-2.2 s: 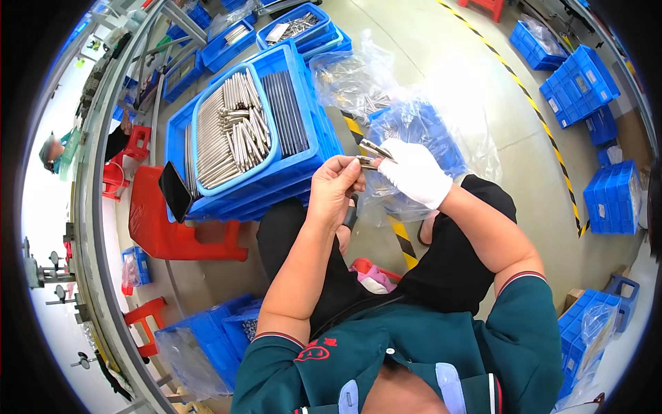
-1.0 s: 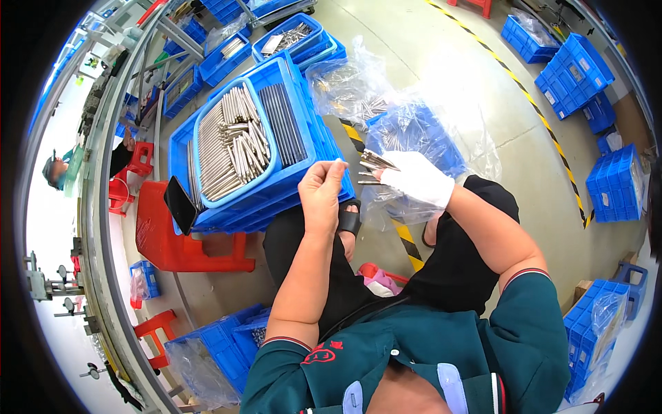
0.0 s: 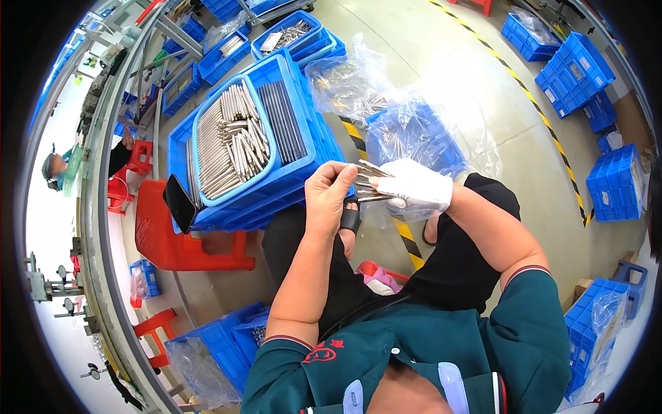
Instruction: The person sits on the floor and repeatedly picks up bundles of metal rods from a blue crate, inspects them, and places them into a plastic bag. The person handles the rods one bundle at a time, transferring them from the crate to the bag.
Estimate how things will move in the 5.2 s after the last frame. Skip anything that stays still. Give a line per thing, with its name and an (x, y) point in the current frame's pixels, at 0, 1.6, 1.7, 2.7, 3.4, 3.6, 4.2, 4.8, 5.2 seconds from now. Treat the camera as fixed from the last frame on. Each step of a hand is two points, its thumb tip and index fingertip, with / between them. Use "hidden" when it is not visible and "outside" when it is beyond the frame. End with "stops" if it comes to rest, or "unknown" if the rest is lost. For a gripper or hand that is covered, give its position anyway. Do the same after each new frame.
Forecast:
bundle of metal rods: (374, 182) (373, 196) (373, 196) (381, 211) (372, 178) (374, 182) (375, 205) (373, 168) (372, 174)
left hand: (353, 168)/(356, 171) (350, 169)/(352, 173) (352, 169)/(354, 174) (392, 180)/(396, 188) (367, 156)/(380, 146) (361, 160)/(375, 156) (367, 161)/(365, 169) (335, 153)/(348, 163) (340, 155)/(351, 165)
right hand: (373, 187)/(383, 197) (368, 196)/(390, 206) (367, 197)/(389, 206) (368, 222)/(375, 223) (352, 144)/(357, 145) (356, 141)/(356, 150) (364, 200)/(364, 215) (377, 180)/(374, 188) (375, 181)/(375, 189)

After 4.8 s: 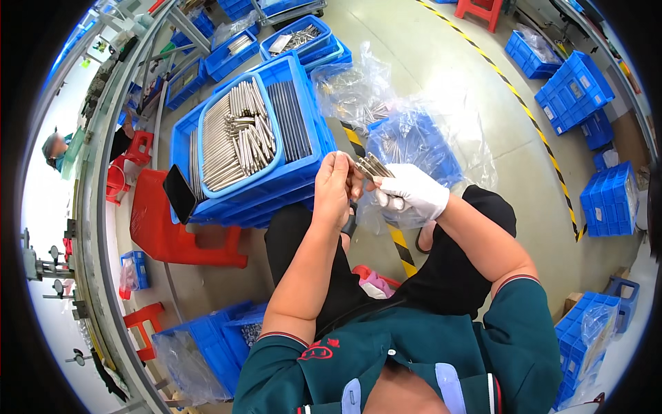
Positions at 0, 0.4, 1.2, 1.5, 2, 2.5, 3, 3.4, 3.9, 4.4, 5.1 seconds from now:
bundle of metal rods: (374, 171) (373, 176) (380, 162) (380, 163) (379, 162) (378, 170) (382, 169) (377, 177) (381, 178) (379, 185) (375, 193)
left hand: (339, 154)/(351, 164) (344, 156)/(353, 167) (346, 160)/(356, 168) (353, 163)/(359, 169) (352, 163)/(358, 170) (354, 164)/(355, 172) (347, 161)/(350, 167) (361, 169)/(361, 173) (349, 162)/(352, 169) (362, 170)/(362, 174) (364, 173)/(363, 177)
right hand: (377, 182)/(374, 190) (375, 183)/(375, 191) (385, 170)/(388, 177) (384, 170)/(388, 175) (382, 170)/(387, 174) (381, 178)/(387, 180) (384, 177)/(388, 181) (378, 182)/(388, 184) (381, 184)/(389, 191) (380, 189)/(386, 200) (377, 193)/(389, 207)

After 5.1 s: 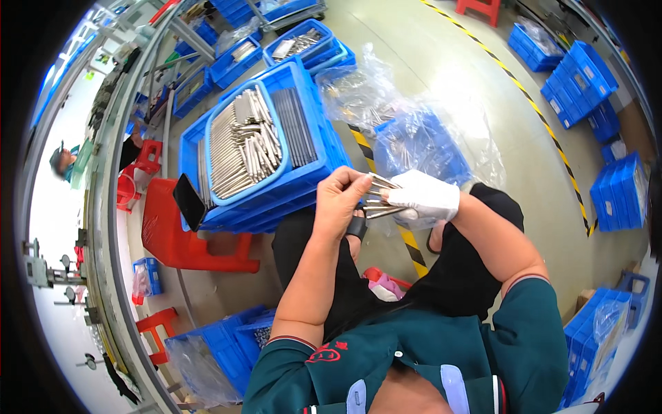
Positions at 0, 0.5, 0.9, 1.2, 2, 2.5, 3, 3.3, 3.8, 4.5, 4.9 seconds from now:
bundle of metal rods: (381, 197) (384, 201) (384, 198) (376, 161) (268, 96) stops
left hand: (369, 177)/(368, 182) (369, 177)/(368, 181) (358, 173)/(360, 178) (355, 172)/(359, 178) (359, 177)/(360, 180) (349, 178)/(352, 182) (350, 178)/(352, 183) (351, 177)/(353, 183) stops
right hand: (383, 197)/(395, 210) (382, 202)/(395, 213) (380, 202)/(393, 210) (372, 175)/(373, 180) (264, 94)/(271, 92) (256, 94)/(270, 88) (251, 96)/(272, 84) (244, 104)/(251, 92) (255, 94)/(261, 92) (270, 95)/(268, 96) (268, 88)/(263, 92)

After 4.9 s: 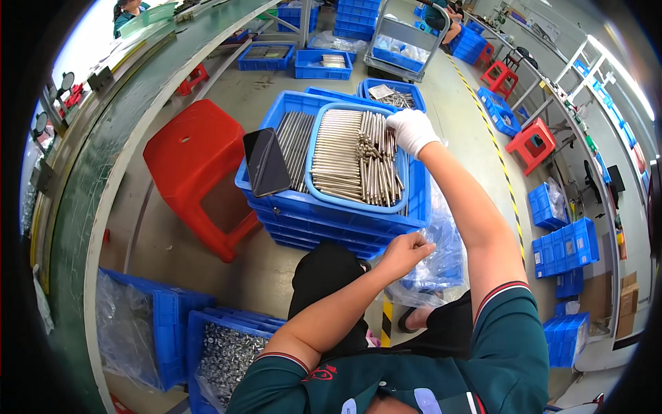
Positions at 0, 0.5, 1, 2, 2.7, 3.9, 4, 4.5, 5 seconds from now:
left hand: (432, 247)/(423, 250) (430, 247)/(422, 250) (432, 253)/(427, 258) (427, 262)/(424, 266) (426, 259)/(422, 264) (431, 263)/(425, 269) (432, 264)/(426, 270) (441, 268)/(436, 273) (444, 271)/(439, 276)
right hand: (398, 130)/(391, 129) (403, 126)/(400, 124) (460, 252)/(461, 256) (412, 234)/(415, 238) (410, 239)/(410, 239) (408, 255)/(408, 255) (408, 255)/(409, 255) (427, 251)/(427, 252) (431, 272)/(430, 274)

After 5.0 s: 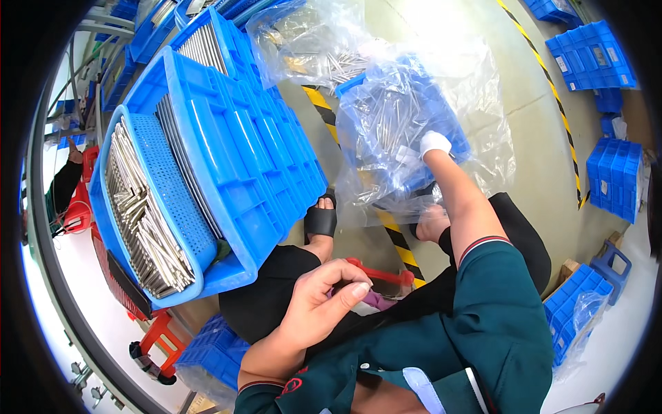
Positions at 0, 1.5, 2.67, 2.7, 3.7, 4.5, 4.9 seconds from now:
bundle of metal rods: hidden hidden hidden hidden (375, 276) (363, 252) (359, 264)
left hand: (369, 288)/(369, 286) (380, 274)/(381, 274) (386, 261)/(384, 260) (384, 262)/(382, 261) (307, 274)/(325, 272) (311, 259)/(318, 253) (324, 265)/(330, 262)
right hand: (428, 142)/(429, 143) (426, 145)/(426, 142) (436, 144)/(438, 143) (435, 144)/(437, 143) (377, 293)/(385, 283) (365, 273)/(371, 258) (366, 280)/(375, 266)

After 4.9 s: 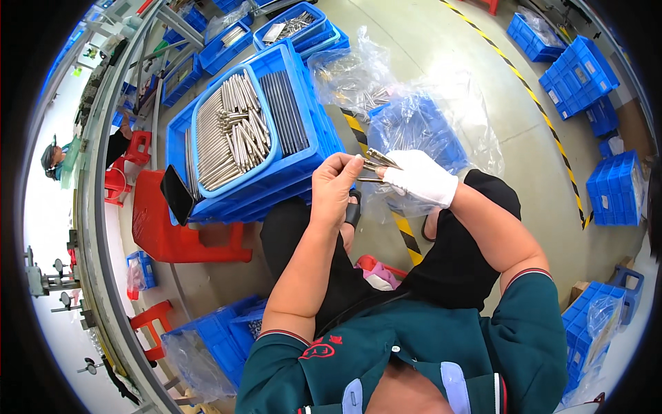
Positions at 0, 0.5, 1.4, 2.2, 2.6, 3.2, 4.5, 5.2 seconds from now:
bundle of metal rods: (378, 166) (378, 167) (377, 171) (377, 182) (378, 182) (374, 191) (382, 162) (379, 193)
left hand: (357, 157)/(359, 164) (361, 162)/(361, 167) (362, 161)/(362, 168) (361, 163)/(362, 168) (355, 163)/(356, 166) (367, 168)/(367, 172) (366, 146)/(385, 138) (371, 147)/(367, 153)
right hand: (381, 175)/(388, 179) (376, 174)/(388, 180) (376, 176)/(387, 181) (375, 183)/(385, 201) (373, 182)/(392, 198) (372, 188)/(390, 204) (372, 127)/(371, 126) (367, 182)/(369, 200)

